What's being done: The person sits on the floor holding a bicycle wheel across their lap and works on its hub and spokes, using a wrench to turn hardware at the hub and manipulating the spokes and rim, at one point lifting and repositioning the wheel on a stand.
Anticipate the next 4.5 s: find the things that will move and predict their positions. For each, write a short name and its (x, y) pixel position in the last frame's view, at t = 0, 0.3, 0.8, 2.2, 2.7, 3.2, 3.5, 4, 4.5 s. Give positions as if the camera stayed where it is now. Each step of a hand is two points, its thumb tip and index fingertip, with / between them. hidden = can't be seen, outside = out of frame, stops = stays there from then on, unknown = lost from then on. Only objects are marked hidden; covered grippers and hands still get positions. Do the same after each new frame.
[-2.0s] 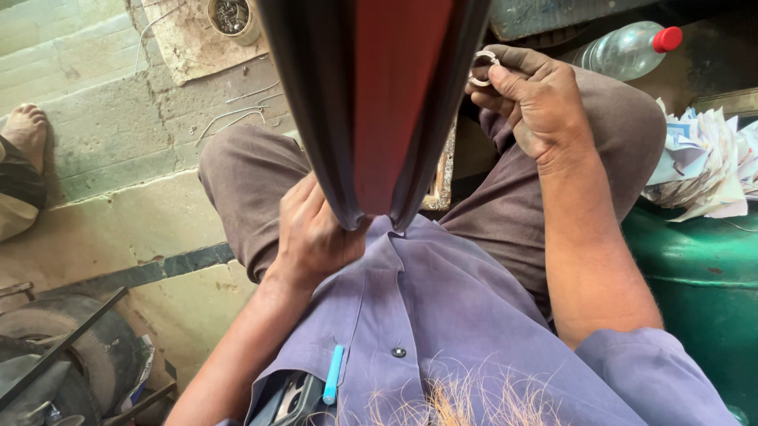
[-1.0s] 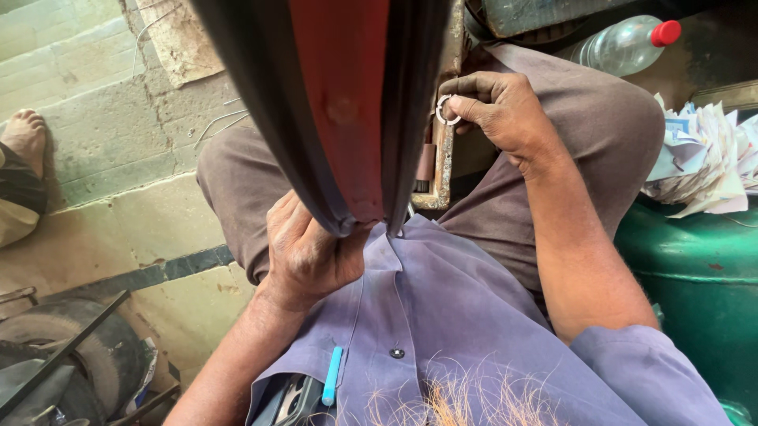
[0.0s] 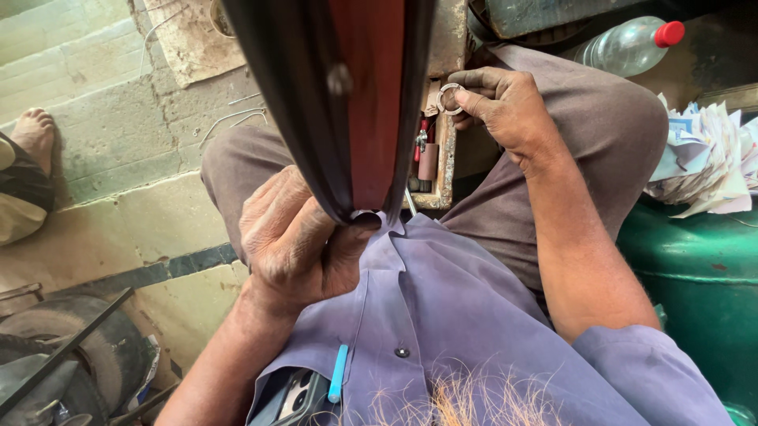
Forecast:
bicycle wheel with red rim tape: (349, 95) (329, 91) (310, 93) (327, 106) (296, 104) (273, 98) (272, 94) (241, 63) hidden
ring-shaped spoke key: (451, 98) (453, 99) (452, 101) (449, 105) (448, 108) (447, 107) (445, 106) (440, 45) hidden
long metal wrench: (410, 200) (410, 200) (410, 200) (410, 200) (410, 200) (410, 200) (410, 200) (410, 200) (394, 227)
left hand: (376, 216)/(353, 198) (368, 200)/(365, 193) (352, 195)/(354, 184) (357, 218)/(308, 184) (352, 210)/(356, 199) (350, 184)/(355, 159) (359, 190)/(372, 156) (341, 256)/(357, 212) unknown
right hand: (457, 95)/(449, 80) (457, 94)/(451, 80) (454, 97)/(449, 83) (451, 102)/(447, 90) (452, 104)/(447, 93) (450, 104)/(444, 94) (445, 99)/(442, 85) (430, 35)/(447, 2) (343, 164)/(337, 155)

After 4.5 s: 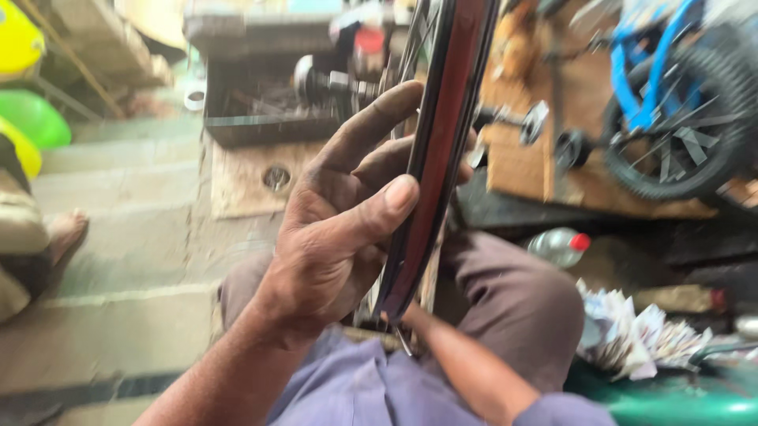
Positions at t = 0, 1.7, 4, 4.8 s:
bicycle wheel with red rim tape: (429, 154) (416, 96) (406, 89) (449, 15)
long metal wrench: (403, 337) outside outside outside
left hand: (404, 193)/(415, 92) outside outside outside
right hand: (349, 302)/(346, 293) outside outside outside

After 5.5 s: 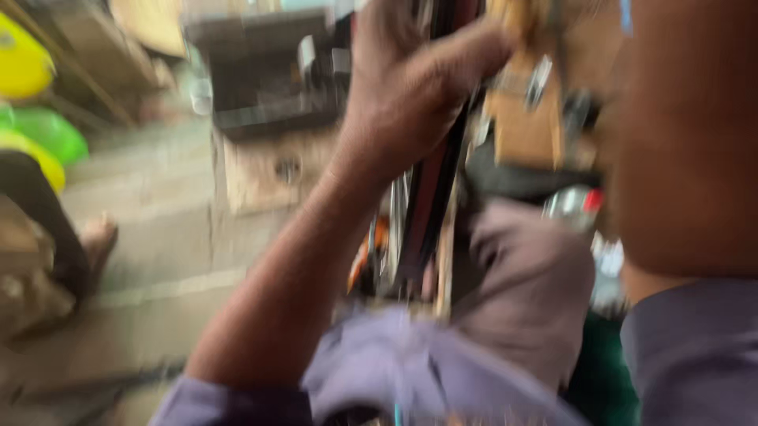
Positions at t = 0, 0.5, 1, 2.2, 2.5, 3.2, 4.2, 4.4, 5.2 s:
bicycle wheel with red rim tape: (426, 154) (379, 211) (367, 220) (373, 225) (387, 219) (376, 218) (298, 221) (289, 221) (306, 216)
ring-shaped spoke key: hidden (438, 201) (438, 201) (438, 201) hidden hidden (449, 214) (451, 235) (436, 248)
long metal wrench: (536, 54) (495, 237) (433, 252) (427, 289) stops
left hand: (497, 52)/(484, 27) (347, 258)/(338, 259) (367, 305)/(368, 301) (372, 310)/(377, 303) (394, 307)/(382, 291) (397, 295)/(387, 282) (395, 232)/(397, 224) (396, 230)/(399, 224) (392, 236)/(391, 224)

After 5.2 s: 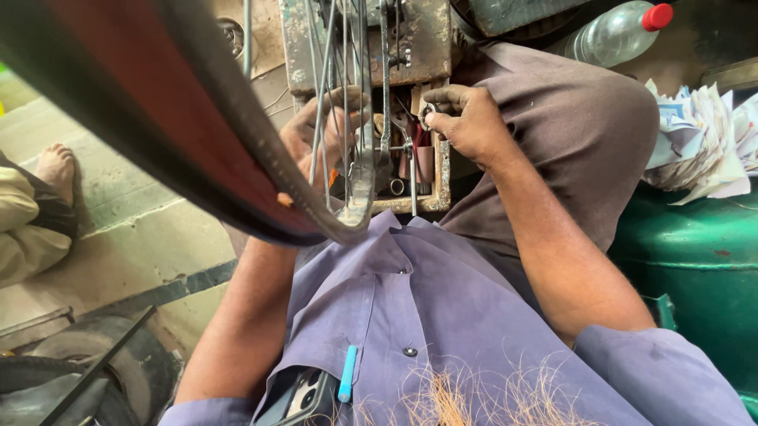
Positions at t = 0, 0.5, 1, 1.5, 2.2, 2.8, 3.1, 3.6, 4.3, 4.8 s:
bicycle wheel with red rim tape: (219, 112) (203, 137) (209, 123) (233, 116) (253, 115) (338, 107) (277, 111) (262, 116) (256, 117) (228, 121)
ring-shaped spoke key: (428, 116) (428, 114) (417, 105) (373, 124) (401, 112) (378, 135) (366, 148) (362, 131) (371, 131) (356, 183)
left hand: (352, 121)/(352, 99) (349, 112)/(357, 99) (351, 106)/(355, 95) (335, 92)/(322, 55) (376, 137)/(359, 106) (366, 182)/(365, 149) (337, 145)/(330, 117) (328, 121)/(330, 97) (372, 117)/(355, 105) (317, 143)/(325, 126)
right hand: (425, 117)/(422, 95) (427, 118)/(424, 97) (424, 107)/(416, 85) (385, 131)/(377, 104) (399, 106)/(393, 85) (374, 103)/(381, 96) (374, 152)/(378, 130) (374, 128)/(365, 124) (396, 144)/(393, 136) (369, 246)/(367, 210)

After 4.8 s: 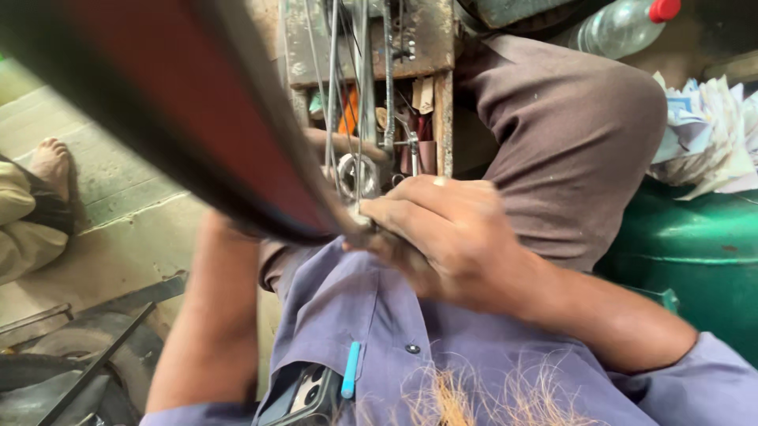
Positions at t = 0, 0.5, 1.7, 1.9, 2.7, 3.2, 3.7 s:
bicycle wheel with red rim tape: (225, 112) (265, 98) (292, 111) (306, 109) (232, 119) (281, 111) (257, 109)
long metal wrench: (415, 160) (415, 160) (415, 160) (415, 160) (417, 182) (410, 130) (460, 152)
left hand: (316, 135)/(325, 118) (386, 122)/(382, 103) (332, 188)/(376, 165) (340, 176)/(361, 147) (373, 194)/(351, 179) (300, 149)/(303, 132) (370, 145)/(366, 130)
right hand: (370, 241)/(369, 204) (384, 184)/(369, 155) (435, 145)/(441, 138) (436, 139)/(442, 133) (401, 163)/(404, 154) (408, 150)/(409, 133) (462, 158)/(454, 133)

